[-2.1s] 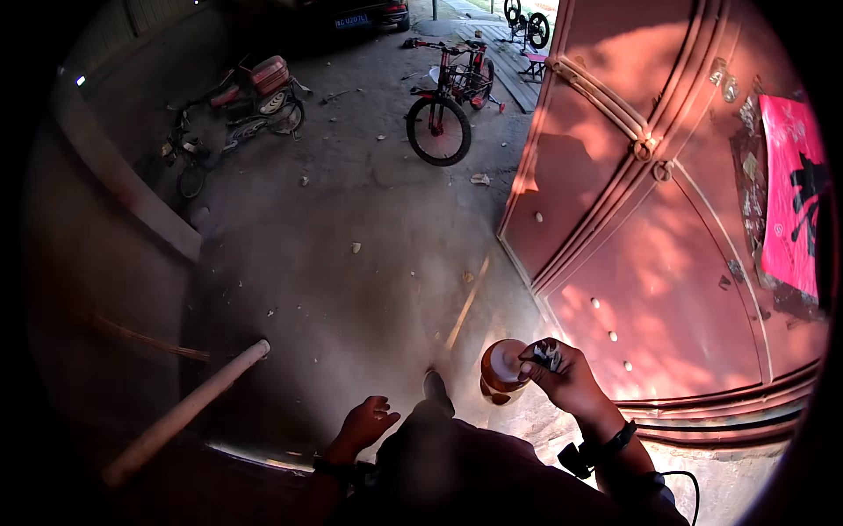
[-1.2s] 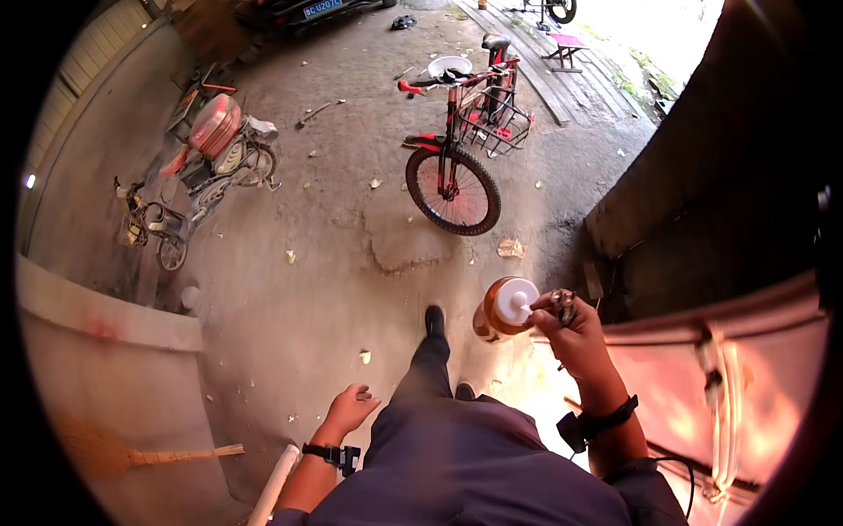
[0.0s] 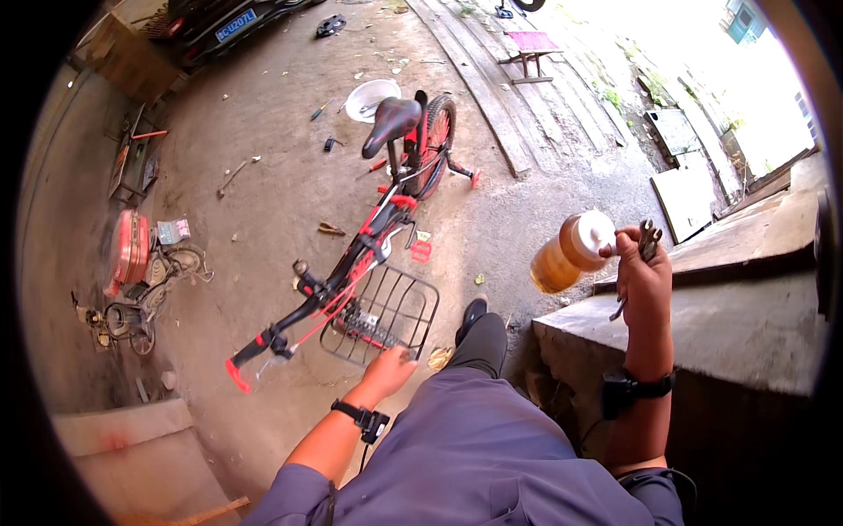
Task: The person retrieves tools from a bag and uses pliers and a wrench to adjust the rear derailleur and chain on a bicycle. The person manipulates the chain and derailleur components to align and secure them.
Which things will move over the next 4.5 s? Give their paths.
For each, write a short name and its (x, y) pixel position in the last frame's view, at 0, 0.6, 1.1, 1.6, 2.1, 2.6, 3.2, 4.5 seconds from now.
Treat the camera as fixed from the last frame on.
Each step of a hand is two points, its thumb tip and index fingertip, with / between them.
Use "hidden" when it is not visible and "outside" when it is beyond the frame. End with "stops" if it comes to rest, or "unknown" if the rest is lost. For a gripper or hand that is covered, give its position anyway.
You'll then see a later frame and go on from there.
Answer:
bottle of tea with white lid: (572, 251) (622, 115) (621, 101) (613, 105) (602, 122) stops
bunch of metal wrenches: (645, 250) (662, 107) (646, 98) (633, 107) (613, 125) (608, 143) (613, 95) outside
left hand: (415, 364)/(406, 355) (431, 295)/(425, 300) (492, 143)/(487, 148) (496, 70)/(493, 76) (510, 69)/(506, 74) (522, 68)/(516, 73) (523, 65)/(515, 72) (374, 10)/(373, 15)
right hand: (624, 234)/(617, 234) (648, 97)/(644, 101) (637, 92)/(635, 96) (626, 104)/(627, 107) (607, 122)/(607, 126) (604, 141)/(605, 144) (611, 96)/(615, 100) outside

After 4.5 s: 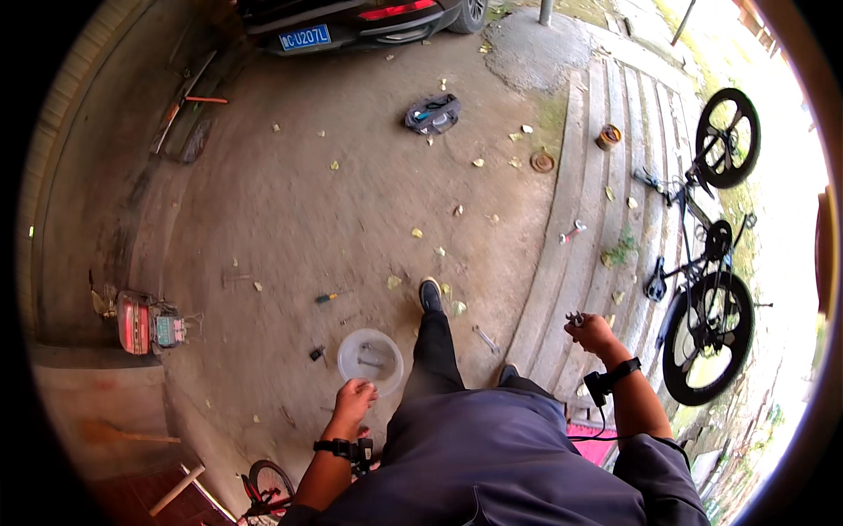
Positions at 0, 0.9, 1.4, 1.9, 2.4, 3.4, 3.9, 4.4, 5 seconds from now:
bunch of metal wrenches: (576, 320) (492, 161) (451, 137) (437, 129) (445, 131) (447, 128) (449, 136) (443, 134) (443, 158)
left hand: (371, 384)/(370, 382) (346, 133)/(344, 136) (381, 103)/(377, 105) (414, 109)/(411, 105) (416, 106)/(413, 104) (418, 94)/(418, 96) (423, 89)/(423, 91) (425, 88)/(425, 88) (437, 99)/(437, 97)
right hand: (566, 328)/(573, 332) (481, 159)/(483, 168) (443, 130)/(445, 137) (427, 121)/(435, 132) (438, 127)/(443, 134) (440, 124)/(441, 126) (441, 130)/(443, 132) (436, 129)/(438, 130) (438, 148)/(443, 149)

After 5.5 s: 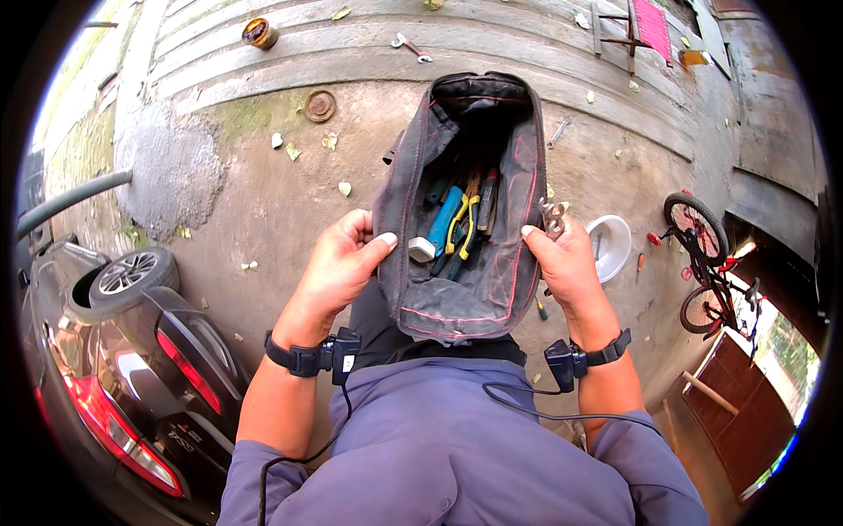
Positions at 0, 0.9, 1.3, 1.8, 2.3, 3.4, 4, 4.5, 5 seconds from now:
bunch of metal wrenches: (553, 220) (585, 219) (571, 215) (530, 194) (525, 167) (519, 56) (478, 32) outside outside
dark grey fabric tool bag: (461, 208) (468, 143) (444, 142) (433, 133) (445, 117) (485, 58) (453, 41) stops
pliers with red and tan handles: (489, 200) (489, 200) (489, 200) (489, 200) hidden (408, 112) (415, 156) (496, 52) outside
left hand: (393, 239)/(384, 240) (368, 148)/(368, 142) (342, 149)/(346, 145) (385, 131)/(382, 101) (473, 143)/(448, 132) (422, 70)/(414, 80) (427, 106)/(427, 114) outside/(524, 11) outside
right hand: (526, 226)/(519, 216) (537, 193)/(533, 191) (512, 188)/(509, 179) (476, 182)/(476, 171) (501, 164)/(505, 167) (513, 57)/(513, 61) (470, 37)/(472, 39) outside outside

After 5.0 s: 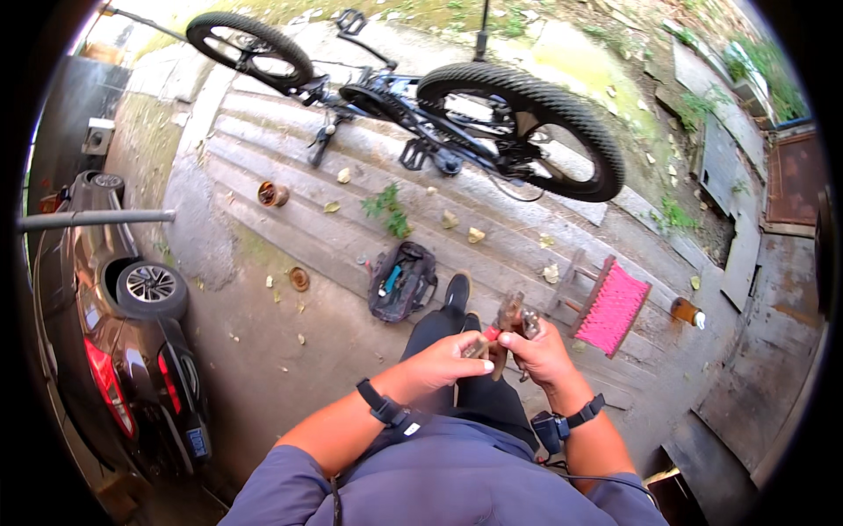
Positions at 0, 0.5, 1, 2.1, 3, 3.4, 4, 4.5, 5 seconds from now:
bunch of metal wrenches: (528, 327) (577, 253) (650, 159) (581, 270) (522, 235) (527, 246) stops
pliers with red and tan handles: (494, 335) (518, 256) (489, 229) (491, 245) (487, 240) (497, 251) (494, 253) (498, 246) (494, 202)
pink folding stool: (607, 306) (607, 306) hidden (608, 304) (582, 277) (582, 277) (582, 277) (582, 277) hidden
left hand: (488, 364)/(499, 344) (518, 290)/(527, 283) (507, 250)/(501, 246) (509, 247)/(501, 242) (499, 238)/(487, 230) (505, 246)/(495, 235) (506, 253)/(492, 241) (509, 250)/(493, 237) (478, 222)/(464, 204)
right hand: (501, 331)/(501, 325) (565, 251)/(557, 244) (638, 156)/(633, 161) (585, 268)/(585, 269) (534, 239)/(522, 231) (534, 215)/(522, 204) (530, 174)/(526, 176) (533, 174)/(527, 178) (529, 168)/(518, 162)

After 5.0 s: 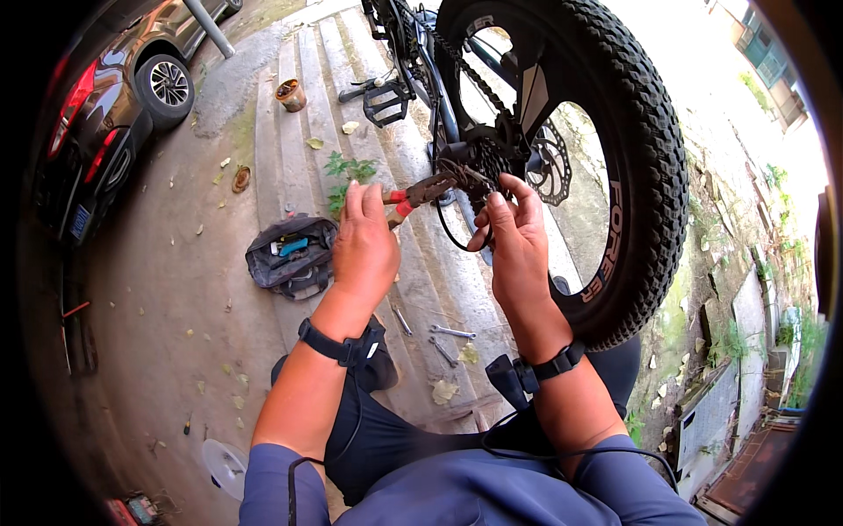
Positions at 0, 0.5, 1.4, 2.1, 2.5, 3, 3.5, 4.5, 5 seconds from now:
pliers with red and tan handles: (403, 200) (404, 190) (409, 192) (416, 207) (428, 218) (409, 181) (409, 165) (407, 171) (410, 158)
left hand: (376, 227)/(375, 184) (370, 218)/(367, 172) (372, 216)/(376, 179) (394, 239)/(386, 210) (414, 253)/(398, 219) (364, 201)/(379, 153) (362, 175)/(383, 139) (372, 187)/(387, 146) (372, 167)/(395, 131)
right hand: (495, 195)/(489, 183) (465, 194)/(472, 171) stops

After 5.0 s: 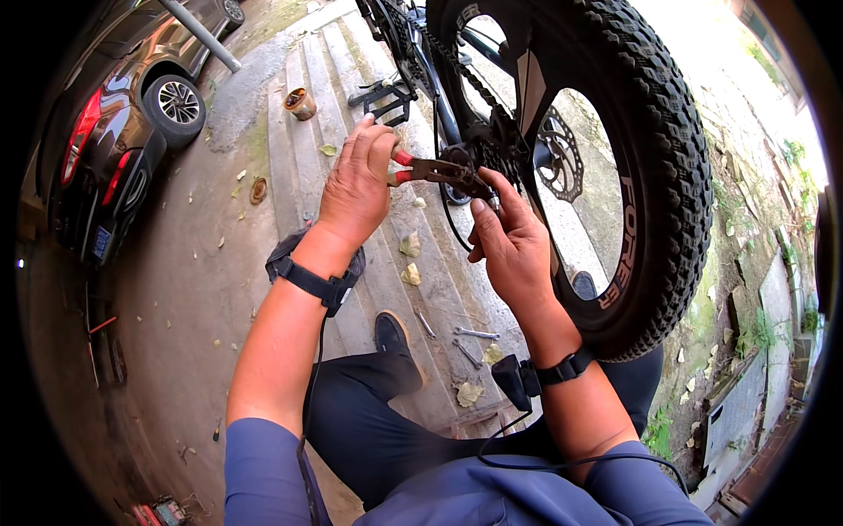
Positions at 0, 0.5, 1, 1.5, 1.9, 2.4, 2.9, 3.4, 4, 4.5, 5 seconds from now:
pliers with red and tan handles: (404, 167) (407, 187) (449, 227) (422, 272) (453, 326) (462, 347) (479, 345) stops
left hand: (377, 175)/(395, 136) (381, 201)/(390, 165) (454, 262)/(434, 230) (428, 300)/(414, 272) (452, 340)/(445, 337) (457, 353)/(449, 354) (435, 196)/(432, 183) (441, 181)/(438, 172) (445, 178)/(440, 169) (440, 176)/(436, 172) (446, 157)/(439, 156)

